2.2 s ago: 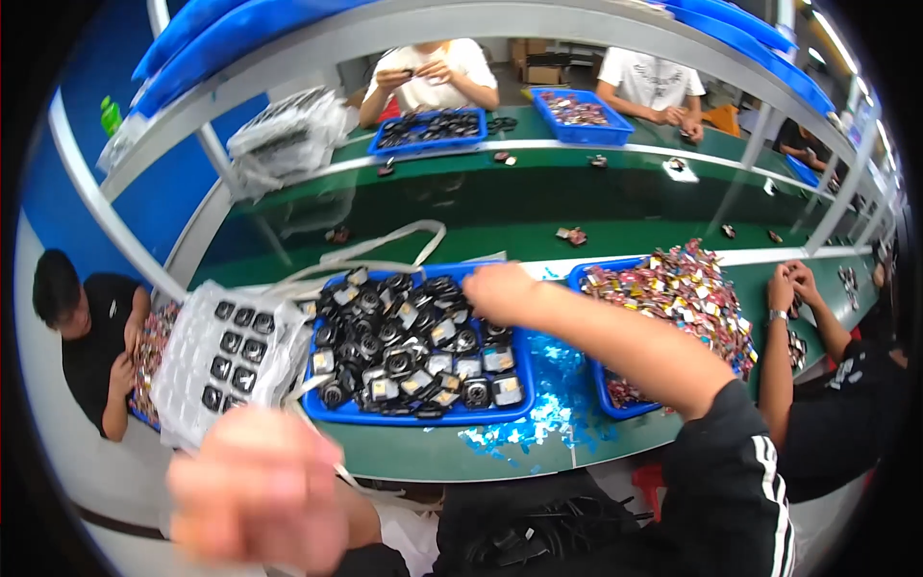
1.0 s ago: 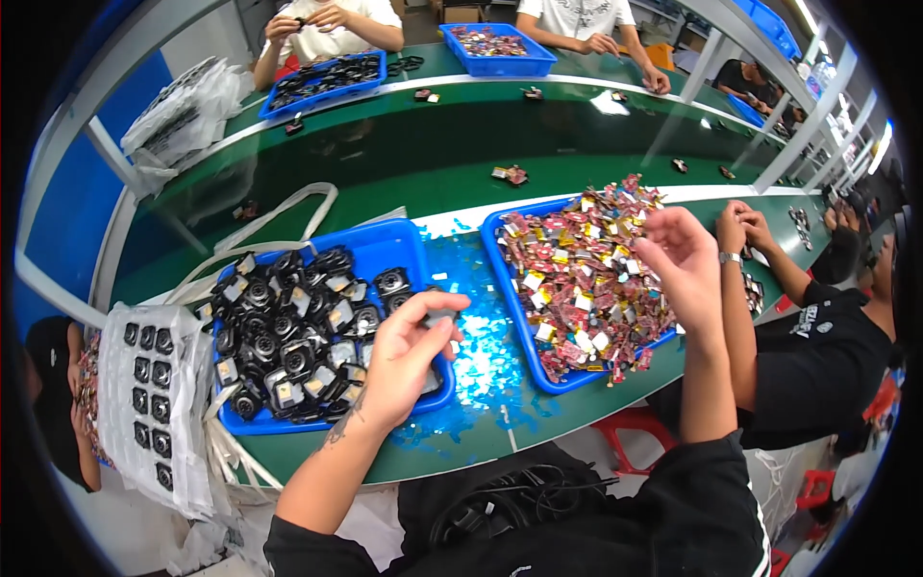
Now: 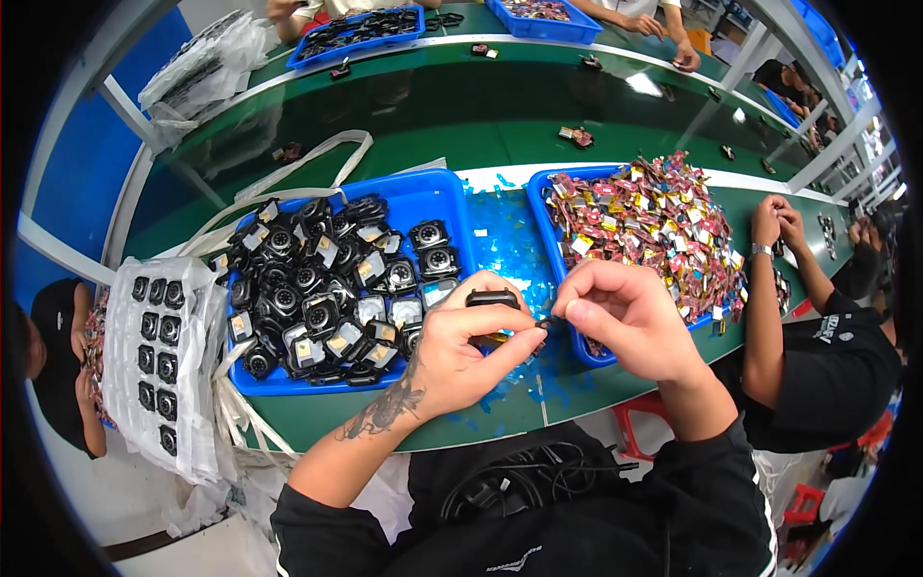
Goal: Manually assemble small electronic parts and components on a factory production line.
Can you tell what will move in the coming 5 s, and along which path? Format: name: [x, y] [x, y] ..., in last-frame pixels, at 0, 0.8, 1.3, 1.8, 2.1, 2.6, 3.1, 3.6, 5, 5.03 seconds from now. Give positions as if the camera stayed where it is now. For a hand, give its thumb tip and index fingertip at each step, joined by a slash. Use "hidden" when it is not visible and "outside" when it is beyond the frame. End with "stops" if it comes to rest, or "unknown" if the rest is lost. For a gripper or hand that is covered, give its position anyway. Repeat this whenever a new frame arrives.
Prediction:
black smartwatch casing: [492, 301] [469, 286] [491, 272] [510, 272] [509, 273] [514, 281] [502, 260] [500, 294] [521, 280] [522, 281]
red circuit board with battery: [522, 330] [505, 318] [536, 292] hidden hidden hidden [529, 298] [535, 319] [532, 303] [530, 302]
left hand: [536, 342]/[533, 331] [524, 321]/[519, 312] [500, 306]/[489, 228] [510, 312]/[505, 248] [511, 314]/[507, 249] [511, 316]/[511, 254] [499, 302]/[489, 240] [513, 319]/[522, 296] [524, 327]/[534, 280] [524, 328]/[534, 280]
right hand: [568, 309]/[563, 315] [556, 284]/[575, 278] [548, 297]/[544, 283] [528, 295]/[529, 283] [526, 295]/[525, 284] [526, 297]/[543, 291] [546, 322]/[545, 292] [557, 319]/[548, 301] [545, 308]/[560, 264] [545, 309]/[560, 262]

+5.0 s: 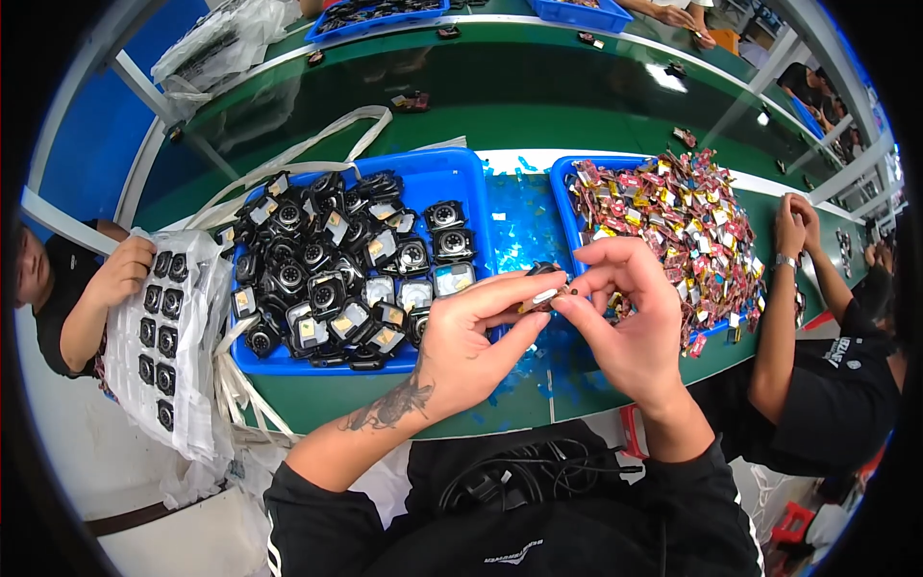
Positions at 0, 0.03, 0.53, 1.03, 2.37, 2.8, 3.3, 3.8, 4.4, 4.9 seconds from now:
black smartwatch casing: [541, 273] [542, 273] [529, 280] [528, 126] [635, 123] stops
red circuit board with battery: [549, 296] [547, 295] [511, 287] [515, 123] [631, 117] stops
black smartwatch casing: hidden hidden hidden hidden [509, 293] [498, 262] [495, 263] [496, 268] stops
red circuit board with battery: hidden hidden hidden hidden hidden hidden hidden hidden [703, 219] [562, 304]
left hand: [539, 321]/[553, 272] [539, 321]/[553, 272] [530, 310]/[510, 228] [395, 266]/[387, 233] [508, 280]/[525, 259] [511, 290]/[527, 282] [514, 293]/[530, 290] [515, 298]/[528, 297] [522, 311]/[530, 299] [543, 316]/[547, 292]
right hand: [561, 302]/[581, 257] [562, 302]/[581, 255] [538, 302]/[543, 252] [524, 139]/[526, 116] [706, 233]/[708, 225] [744, 181]/[743, 172] [722, 196]/[715, 184] [704, 225]/[701, 202] [715, 210]/[703, 205] [578, 305]/[568, 310]

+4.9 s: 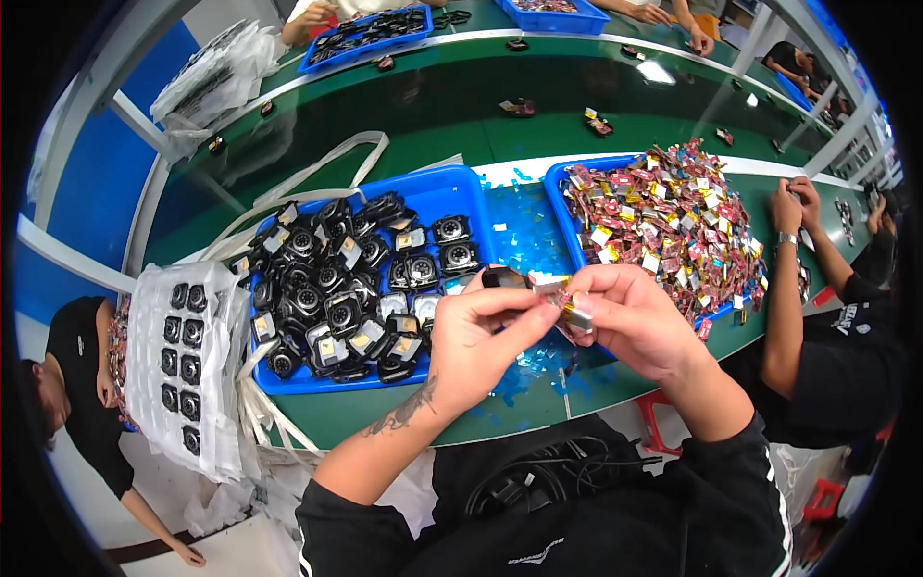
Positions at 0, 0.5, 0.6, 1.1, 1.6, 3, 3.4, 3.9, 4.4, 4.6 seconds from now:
black smartwatch casing: [503, 280] [482, 275] [484, 275] [484, 268] [520, 284] [513, 272] [529, 273] [535, 275] [550, 289] [535, 276]
red circuit board with battery: [564, 303] [531, 289] [529, 285] [532, 284] [558, 323] [572, 269] [547, 323] [552, 321] [560, 338] [553, 320]
left hand: [547, 316]/[549, 293] [529, 300]/[534, 290] [523, 293]/[532, 287] [525, 301]/[526, 286] [549, 332]/[557, 313] [525, 304]/[521, 243] [528, 306]/[529, 252] [536, 310]/[534, 257] [537, 322]/[544, 269] [529, 303]/[519, 238]
right hand: [578, 302]/[570, 308] [543, 311]/[558, 286] [545, 310]/[557, 295] [671, 235]/[681, 222] [567, 300]/[571, 289] [585, 285]/[584, 274] [546, 297]/[549, 285] [546, 294]/[545, 284] [550, 298]/[586, 286] [550, 289]/[578, 272]

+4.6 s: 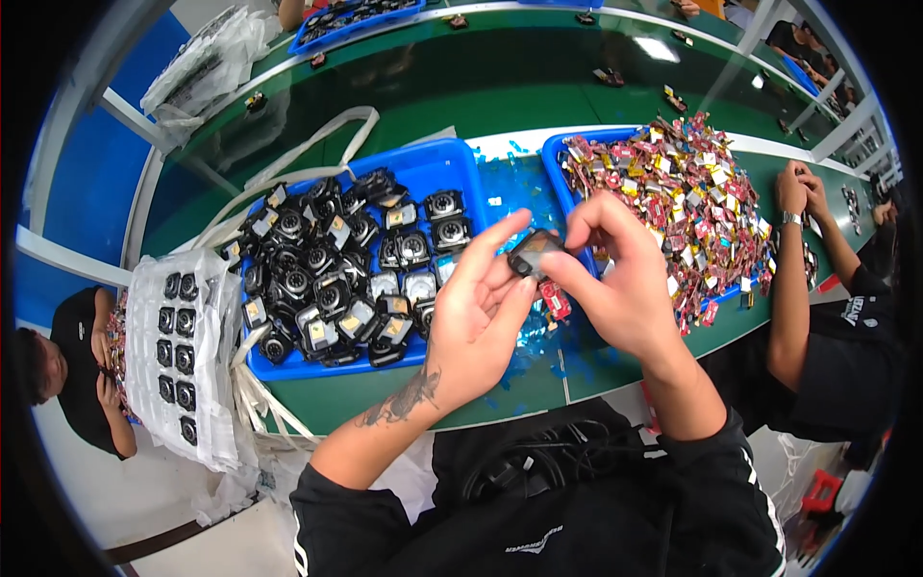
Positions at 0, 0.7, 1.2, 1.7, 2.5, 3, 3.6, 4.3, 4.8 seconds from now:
black smartwatch casing: [535, 252] [529, 266] [538, 276] [544, 262] [537, 116] [539, 100] stops
red circuit board with battery: [554, 300] [567, 294] [569, 300] [562, 280] [532, 123] [533, 102] stops
black smartwatch casing: hidden hidden hidden hidden hidden hidden hidden [525, 242] [506, 246]
left hand: [528, 281]/[517, 211] [534, 298]/[554, 273] [548, 310]/[557, 296] [547, 306]/[563, 260] [553, 293]/[525, 226] [571, 349]/[633, 374] [530, 346]/[495, 315] [507, 255]/[514, 212] [495, 253]/[496, 214]
right hand: [551, 266]/[581, 249] [578, 297]/[580, 283] [582, 301]/[591, 288] [567, 291]/[589, 262] [535, 133]/[539, 96] [506, 97]/[511, 82] [447, 249]/[449, 224] [557, 228]/[549, 212] [549, 237]/[551, 221]

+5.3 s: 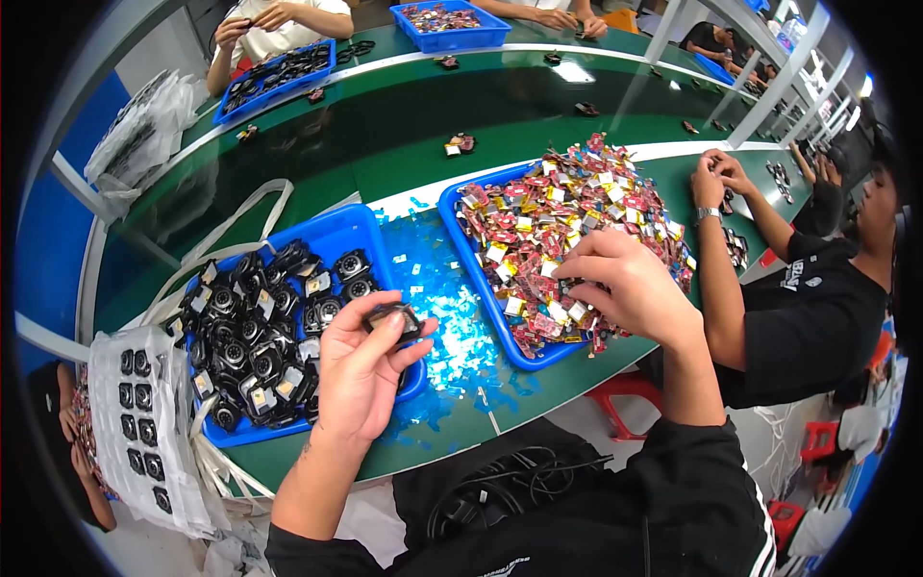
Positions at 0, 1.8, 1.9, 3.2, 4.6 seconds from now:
black smartwatch casing: [392, 322] [414, 330] [414, 330] [430, 313] [447, 320]
red circuit board with battery: [565, 284] [521, 328] [522, 327] hidden hidden
left hand: [399, 314]/[398, 292] [454, 356]/[451, 338] [454, 354]/[452, 337] [426, 329]/[405, 264] [437, 352]/[434, 300]
right hand: [584, 283]/[577, 269] [472, 329]/[480, 322] [473, 331]/[479, 323] [474, 324]/[461, 307] [458, 332]/[490, 319]

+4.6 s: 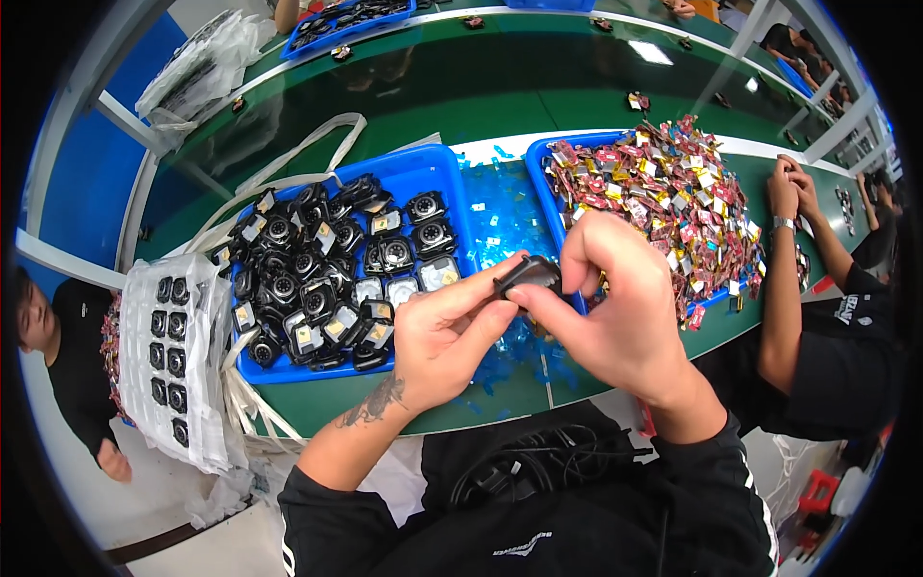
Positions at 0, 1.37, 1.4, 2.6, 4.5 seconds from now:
black smartwatch casing: [528, 277] [523, 263] [523, 263] [496, 102] [534, 101]
red circuit board with battery: hidden [541, 283] [541, 283] [485, 104] [526, 96]
left hand: [509, 310]/[515, 254] [523, 304]/[532, 257] [524, 303]/[533, 257] [413, 266]/[405, 236] [534, 315]/[524, 275]
right hand: [538, 292]/[576, 283] [545, 290]/[565, 257] [546, 290]/[568, 257] [500, 115]/[501, 92] [549, 281]/[529, 260]

